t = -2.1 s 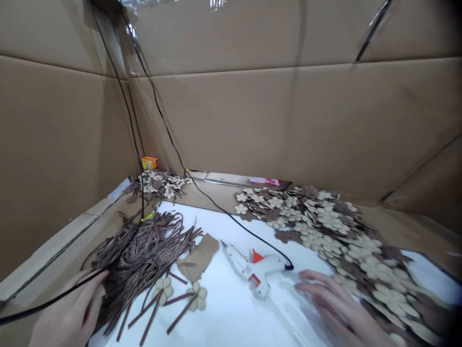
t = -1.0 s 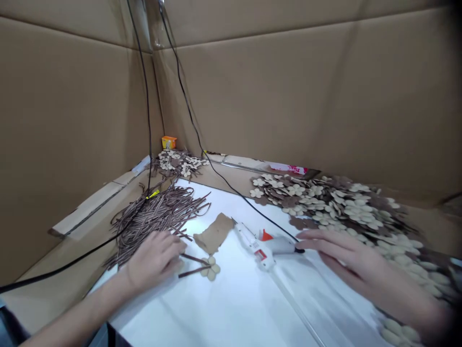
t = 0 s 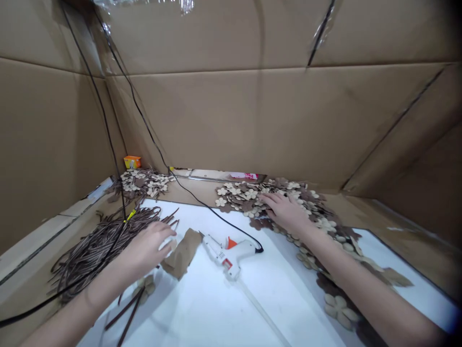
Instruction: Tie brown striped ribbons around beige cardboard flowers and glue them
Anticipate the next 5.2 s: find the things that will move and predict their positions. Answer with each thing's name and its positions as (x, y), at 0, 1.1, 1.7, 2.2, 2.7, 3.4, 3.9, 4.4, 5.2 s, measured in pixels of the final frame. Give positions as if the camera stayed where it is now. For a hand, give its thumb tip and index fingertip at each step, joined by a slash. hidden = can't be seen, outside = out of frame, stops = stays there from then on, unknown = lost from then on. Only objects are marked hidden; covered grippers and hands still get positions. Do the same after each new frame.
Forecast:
white hot glue gun: (228, 256) (227, 258) (242, 287) (239, 302) (239, 305) (232, 296) (226, 265) (240, 262) (250, 244)
left hand: (172, 240)/(176, 235) (177, 346)/(194, 318) (168, 341)/(186, 303) (169, 342)/(188, 302) (168, 342)/(187, 302) (169, 342)/(186, 303) (170, 341)/(187, 304) (119, 281)/(125, 275) (141, 239)/(145, 240)
right hand: (272, 209)/(260, 201) (254, 250)/(231, 237) (240, 284)/(228, 272) (239, 301)/(235, 299) (240, 299)/(236, 301) (239, 304)/(238, 306) (234, 289)/(237, 282) (258, 260)/(245, 246) (271, 258)/(247, 239)

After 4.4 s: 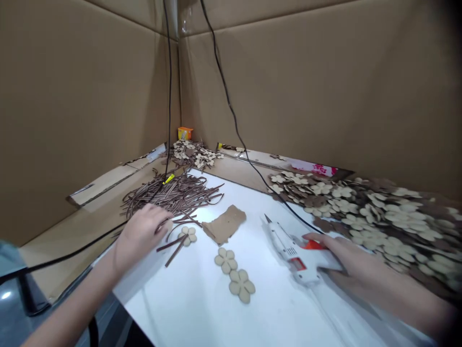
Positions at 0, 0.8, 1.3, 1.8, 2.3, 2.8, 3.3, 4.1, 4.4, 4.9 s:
white hot glue gun: (297, 254) (325, 246) stops
brown striped ribbon: hidden hidden hidden (172, 169) (163, 163) (237, 250) (248, 248) (237, 238) (239, 243) (233, 250)
left hand: (172, 222)/(174, 221) (189, 197)/(192, 200) (184, 199)/(185, 199) (175, 168)/(175, 167) (168, 167)/(167, 159) (258, 232)/(247, 216) (249, 242)/(241, 222) (234, 224)/(235, 224) (240, 234)/(239, 235) (242, 234)/(245, 252)
right hand: (325, 262)/(307, 241) (348, 267)/(312, 234) (346, 257)/(313, 241) (328, 255)/(298, 248) (315, 261)/(287, 258) (251, 241)/(242, 242) (246, 235)/(239, 232) (254, 221)/(254, 259) (241, 230)/(244, 231) (241, 237)/(245, 238)

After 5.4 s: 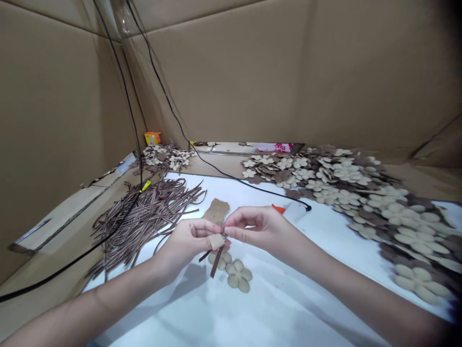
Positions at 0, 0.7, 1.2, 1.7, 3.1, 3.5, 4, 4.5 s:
brown striped ribbon: (219, 248) (224, 240) (225, 238) (226, 236) (227, 233) (224, 238) (228, 241) (224, 239)
left hand: (229, 237)/(226, 238) (224, 231)/(232, 244) (232, 239)/(232, 244) (234, 241)/(237, 247) (232, 231)/(230, 239) (230, 233)/(228, 243) (229, 230)/(242, 237) (225, 233)/(240, 235)
right hand: (222, 229)/(225, 231) (226, 225)/(225, 230) (224, 229)/(225, 239) (225, 227)/(229, 247) (229, 222)/(229, 237) (229, 220)/(225, 232) stops

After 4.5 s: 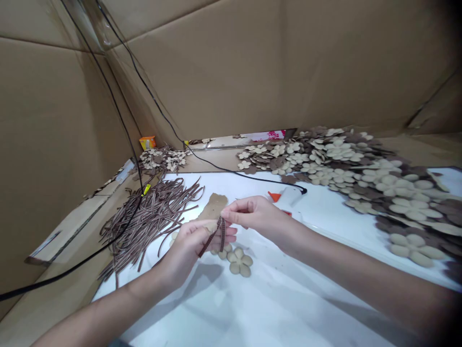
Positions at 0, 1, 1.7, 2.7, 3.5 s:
brown striped ribbon: (219, 229) (219, 221) (210, 239) (214, 242) (217, 245)
left hand: (219, 223)/(234, 224) (221, 215)/(221, 226) (218, 240)/(214, 245) (218, 245)/(215, 252) (213, 246)/(208, 252)
right hand: (221, 214)/(221, 220) (219, 213)/(218, 220) (223, 254)/(226, 238) (228, 241)/(227, 248) (225, 249)/(226, 251)

